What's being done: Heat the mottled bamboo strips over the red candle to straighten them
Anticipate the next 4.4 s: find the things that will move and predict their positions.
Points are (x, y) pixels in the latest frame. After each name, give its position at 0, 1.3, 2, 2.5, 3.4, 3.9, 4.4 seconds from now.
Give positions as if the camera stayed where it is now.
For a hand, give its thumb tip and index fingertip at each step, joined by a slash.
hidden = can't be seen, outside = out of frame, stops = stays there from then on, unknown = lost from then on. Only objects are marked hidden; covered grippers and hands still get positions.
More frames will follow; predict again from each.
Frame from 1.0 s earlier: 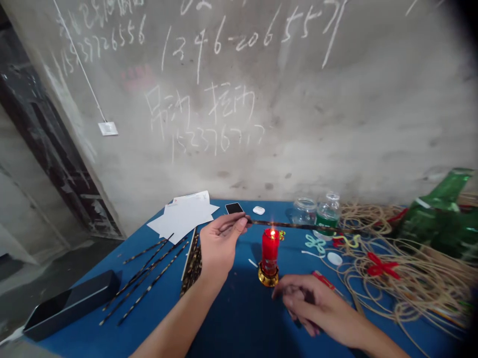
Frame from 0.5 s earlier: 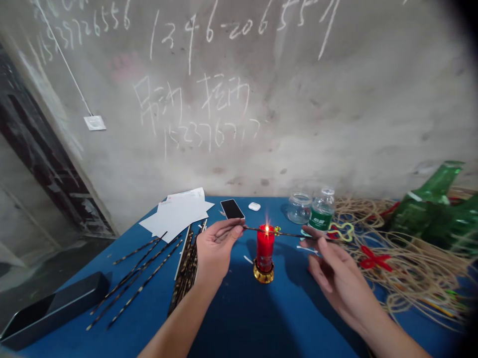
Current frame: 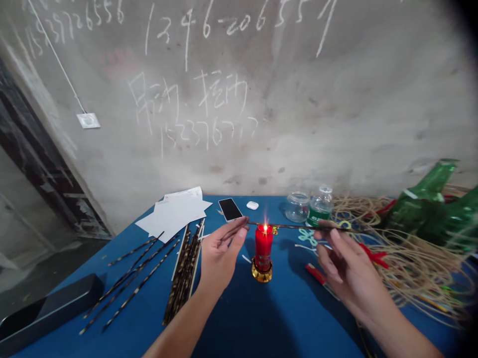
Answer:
left hand: (245, 229)/(245, 219) (248, 241)/(254, 221) (252, 243)/(256, 222) (250, 245)/(254, 221) (246, 243)/(248, 220) (242, 237)/(241, 217) (247, 243)/(249, 234)
right hand: (330, 229)/(318, 223) (335, 227)/(322, 224) (337, 227)/(326, 226) (337, 226)/(326, 227) (331, 230)/(317, 222) (331, 229)/(316, 226) (330, 230)/(316, 229)

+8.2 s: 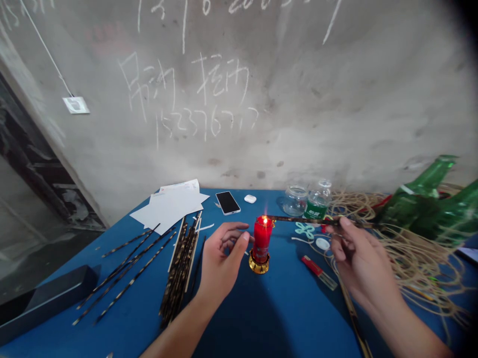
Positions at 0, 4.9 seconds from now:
left hand: (248, 232)/(248, 228) (173, 267)/(176, 267)

